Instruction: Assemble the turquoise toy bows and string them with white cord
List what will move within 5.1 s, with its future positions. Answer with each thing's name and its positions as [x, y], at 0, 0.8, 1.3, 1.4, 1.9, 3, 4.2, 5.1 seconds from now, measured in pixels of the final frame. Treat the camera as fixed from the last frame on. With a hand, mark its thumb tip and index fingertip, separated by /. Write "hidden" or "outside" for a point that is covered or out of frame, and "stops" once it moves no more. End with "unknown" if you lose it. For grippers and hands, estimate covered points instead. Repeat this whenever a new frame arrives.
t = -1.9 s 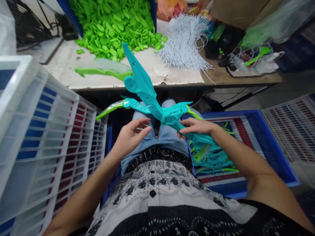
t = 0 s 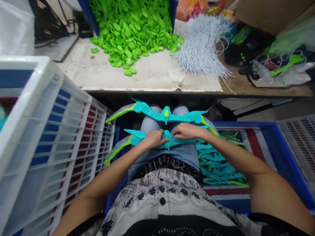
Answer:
turquoise toy bow with green tips: [167, 140] [165, 139] [167, 139] [167, 139] [168, 139] [165, 138] [165, 132] [167, 132]
small green plastic insert: hidden [148, 75] [159, 83] [160, 85] [171, 138] [166, 139] [166, 131] [167, 131]
left hand: [168, 139]/[163, 136] [159, 122]/[160, 113] [165, 129]/[164, 126] [165, 134]/[163, 132] [167, 134]/[164, 139] [169, 134]/[165, 136] [207, 142]/[206, 143] [216, 144]/[218, 145]
right hand: [174, 136]/[174, 137] [145, 75]/[147, 76] [158, 84]/[158, 84] [159, 85]/[159, 84] [172, 143]/[168, 138] [164, 142]/[166, 129] [232, 141]/[229, 142] [230, 145]/[225, 145]

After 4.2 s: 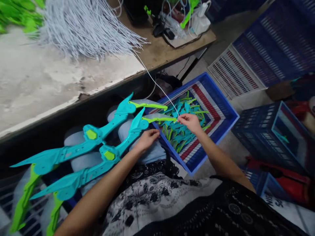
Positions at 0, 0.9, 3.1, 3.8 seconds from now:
turquoise toy bow with green tips: [109, 157] [110, 155] [107, 171] [113, 168]
small green plastic insert: [109, 155] [111, 154] hidden [113, 167]
white cord: [156, 83] [154, 84] [141, 162] [141, 162]
white cord: hidden hidden [139, 60] [157, 72]
left hand: [160, 133]/[161, 133] [171, 124]/[173, 124] [124, 163]/[124, 156] [158, 112]/[159, 112]
right hand: [178, 118]/[178, 120] [180, 121]/[177, 122] [149, 73]/[147, 74] [169, 106]/[169, 108]

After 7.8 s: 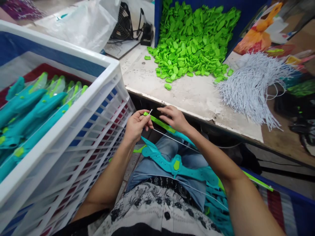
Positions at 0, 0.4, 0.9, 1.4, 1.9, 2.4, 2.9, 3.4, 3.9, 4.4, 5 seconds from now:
turquoise toy bow with green tips: [196, 146] [195, 147] [208, 159] [192, 153] [202, 159] [201, 156] [203, 156] [196, 155] [190, 154] stops
turquoise toy bow with green tips: [176, 167] [176, 167] [176, 167] [176, 167] [176, 167] [176, 167] [176, 167] [176, 167] [182, 169] [184, 184] [187, 196]
white cord: [190, 186] [190, 186] [190, 186] hidden hidden hidden hidden hidden [147, 174] [182, 206] [151, 190]
white cord: [180, 142] [172, 139] [203, 168] [191, 152] [205, 172] [210, 159] [213, 163] [199, 158] [138, 146] stops
left hand: [152, 115]/[150, 112] [150, 118]/[147, 117] [148, 105]/[151, 108] [140, 110]/[141, 111] [139, 110]/[137, 114] [145, 114]/[145, 112] [147, 116]/[149, 115] [136, 151]/[136, 150] [140, 179]/[137, 184] [149, 186]/[154, 175] [123, 152]/[125, 152]
right hand: [161, 117]/[158, 110] [148, 115]/[150, 116] [145, 114]/[145, 118] [144, 115]/[144, 115] [141, 115]/[136, 107] [146, 111]/[145, 113] [150, 116]/[148, 117] [148, 115]/[147, 116] [133, 154]/[126, 148] [135, 165]/[128, 152] [142, 162]/[138, 148]

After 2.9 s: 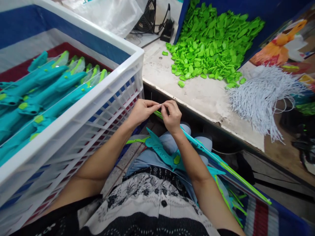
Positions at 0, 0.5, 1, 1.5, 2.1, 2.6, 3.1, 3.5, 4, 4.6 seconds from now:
turquoise toy bow with green tips: [207, 152] [200, 150] [194, 149] stops
turquoise toy bow with green tips: [176, 161] [176, 161] [181, 164] [183, 176] [184, 188] [180, 186] [177, 187] [179, 182] [180, 186] [184, 186]
white cord: hidden hidden [146, 164] [176, 197] [149, 178] [151, 174] [148, 172] [165, 159] [165, 178] [173, 179]
white cord: [217, 157] [202, 153] [146, 134] [146, 134] [146, 134] [146, 134] hidden hidden hidden hidden
left hand: [161, 106]/[161, 107] [144, 138]/[144, 137] [142, 165]/[138, 170] [155, 168]/[158, 161] [134, 135]/[135, 136] [137, 132]/[137, 125] [139, 130]/[136, 127] [145, 123]/[149, 126] [137, 112]/[136, 112] [140, 113]/[138, 115]
right hand: [163, 106]/[161, 107] [160, 107]/[158, 107] [137, 142]/[132, 136] [140, 151]/[134, 138] [148, 149]/[144, 137] [145, 147]/[142, 135] [136, 128]/[138, 131] [162, 101]/[163, 103] [142, 119]/[138, 116] [142, 115]/[136, 108]

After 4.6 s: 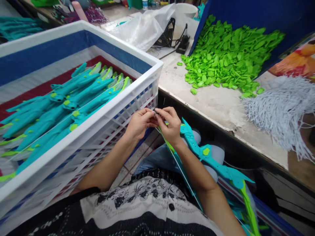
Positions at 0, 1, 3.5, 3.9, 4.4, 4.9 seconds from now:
turquoise toy bow with green tips: [205, 153] [205, 153] [24, 31] [44, 95] [65, 107] [53, 103]
turquoise toy bow with green tips: [193, 187] [188, 187] [32, 50] [50, 107] [63, 120] [76, 116]
small green plastic insert: hidden hidden [27, 46] [47, 103] [60, 117] [74, 114]
white cord: [183, 176] [164, 168] outside [26, 85] [56, 101] [69, 106]
white cord: hidden hidden outside [23, 80] [54, 95] [31, 96]
left hand: [157, 113]/[154, 115] [155, 126]/[158, 125] [15, 61]/outside [32, 114]/[35, 107] [51, 125]/[57, 122] [45, 107]/[40, 99]
right hand: [158, 115]/[154, 109] [159, 121]/[157, 123] [194, 93]/[193, 84] [126, 87]/[121, 83] [126, 87]/[122, 87] [126, 87]/[122, 88]

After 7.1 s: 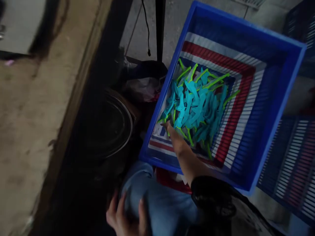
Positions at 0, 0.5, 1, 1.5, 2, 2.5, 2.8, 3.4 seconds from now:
turquoise toy bow with green tips: [179, 105] [181, 109] [184, 113] hidden hidden outside outside outside

